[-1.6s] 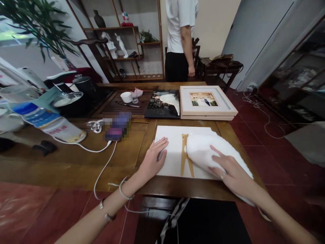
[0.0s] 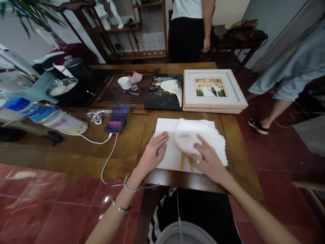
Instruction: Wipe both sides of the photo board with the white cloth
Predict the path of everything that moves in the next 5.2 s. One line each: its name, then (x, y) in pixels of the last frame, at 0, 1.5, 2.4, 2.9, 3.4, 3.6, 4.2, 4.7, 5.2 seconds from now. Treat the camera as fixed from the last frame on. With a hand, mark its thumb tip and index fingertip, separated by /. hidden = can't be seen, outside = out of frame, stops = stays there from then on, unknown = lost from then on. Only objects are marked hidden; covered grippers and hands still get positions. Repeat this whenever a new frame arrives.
white cloth: (200, 141) (197, 139) (180, 158) (186, 125) (204, 127) (216, 141) (213, 130) (218, 164) (211, 136)
left hand: (166, 146)/(171, 137) (165, 144)/(171, 137) (151, 147)/(156, 128) (166, 145)/(170, 139) stops
right hand: (192, 153)/(192, 157) (186, 158)/(180, 156) (169, 188)/(165, 182) (177, 130)/(175, 135) (197, 129)/(197, 136) (212, 157)/(215, 164) (207, 134)/(211, 140) (221, 185)/(223, 189) (203, 146)/(206, 152)

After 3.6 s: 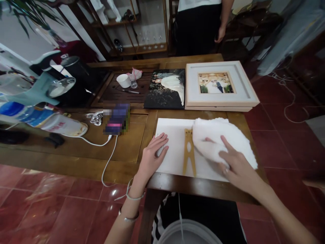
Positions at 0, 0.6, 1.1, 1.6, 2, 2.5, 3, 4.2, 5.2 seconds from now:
white cloth: (222, 144) (218, 132) (224, 170) (217, 139) (220, 155) (197, 156) (199, 130) (186, 167) (214, 130)
left hand: (168, 147)/(171, 139) (167, 148)/(171, 140) (168, 148)/(171, 141) (167, 148)/(171, 140) (168, 148)/(171, 140) (167, 148)/(171, 141) (167, 148)/(172, 140) (154, 154)/(160, 130) (164, 146)/(169, 138)
right hand: (218, 162)/(221, 170) (212, 136)/(216, 142) (227, 193)/(230, 198) (207, 150)/(211, 157) (213, 163)/(220, 172) (190, 180)/(185, 180) (186, 140)/(181, 138) (176, 204)/(170, 196) (202, 133)/(206, 140)

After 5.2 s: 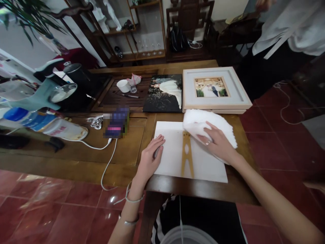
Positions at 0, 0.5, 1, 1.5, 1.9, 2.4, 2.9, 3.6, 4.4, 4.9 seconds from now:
white cloth: (210, 131) (220, 163) (214, 136) (218, 159) (197, 138) (229, 148) (199, 133) (185, 135) (174, 128) (211, 133)
right hand: (199, 134)/(202, 141) (219, 183)/(218, 187) (202, 147)/(202, 151) (211, 169)/(215, 177) (181, 154)/(178, 153) (220, 156)/(217, 157) (185, 147)/(180, 144) (170, 150)/(167, 145) (161, 132)/(165, 138) (200, 136)/(204, 144)

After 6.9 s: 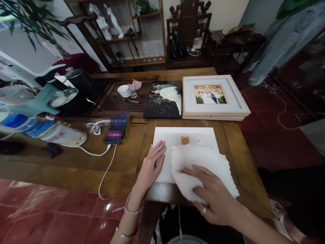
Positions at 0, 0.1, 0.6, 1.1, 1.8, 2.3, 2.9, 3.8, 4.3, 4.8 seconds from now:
white cloth: (202, 172) (201, 162) (197, 156) (195, 143) (196, 157) (172, 136) (221, 158) (219, 162) (207, 143) (197, 158)
right hand: (196, 198)/(195, 200) (194, 181)/(192, 183) (187, 178)/(181, 175) (183, 152)/(180, 151) (187, 176)/(182, 176) (160, 138)/(166, 144) (214, 168)/(214, 170) (222, 183)/(216, 172) (199, 155)/(200, 160) (192, 178)/(185, 177)

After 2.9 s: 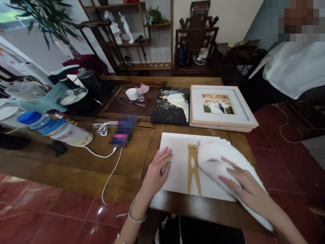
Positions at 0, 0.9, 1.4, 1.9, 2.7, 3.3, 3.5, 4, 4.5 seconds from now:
white cloth: (230, 169) (227, 173) (215, 153) (204, 168) (202, 165) (187, 184) (195, 163) (187, 142) (229, 187)
left hand: (169, 164)/(176, 155) (171, 165)/(176, 155) (170, 166)/(176, 156) (171, 166)/(176, 156) (171, 165)/(176, 156) (159, 163)/(162, 145) (170, 164)/(174, 150) (171, 165)/(175, 155) (172, 164)/(175, 156)
right hand: (222, 180)/(221, 182) (230, 196)/(224, 184) (207, 165)/(207, 171) (199, 188)/(192, 187) (200, 183)/(199, 189) (176, 222)/(174, 216) (190, 180)/(186, 183) (175, 144)/(180, 151) (224, 208)/(221, 205)

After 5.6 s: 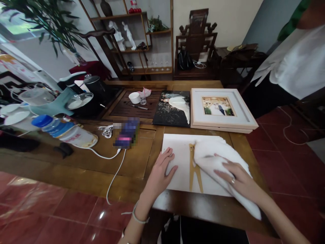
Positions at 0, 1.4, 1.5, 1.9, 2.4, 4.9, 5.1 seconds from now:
white cloth: (222, 165) (199, 182) (201, 170) (187, 179) (195, 149) (253, 198) (257, 182)
white-backed wedding photo board with stand: (194, 163) (194, 163) (194, 163) (194, 163) (194, 163) (192, 192) (173, 162)
left hand: (175, 167)/(177, 157) (169, 164)/(176, 153) (170, 163)/(176, 153) (159, 162)/(164, 148) (172, 164)/(175, 151) (165, 206)/(168, 192) (149, 182)/(151, 173)
right hand: (215, 171)/(217, 177) (197, 211)/(194, 212) (196, 186)/(195, 190) (174, 206)/(172, 200) (182, 155)/(184, 161) (251, 179)/(247, 169) (249, 198)/(244, 199)

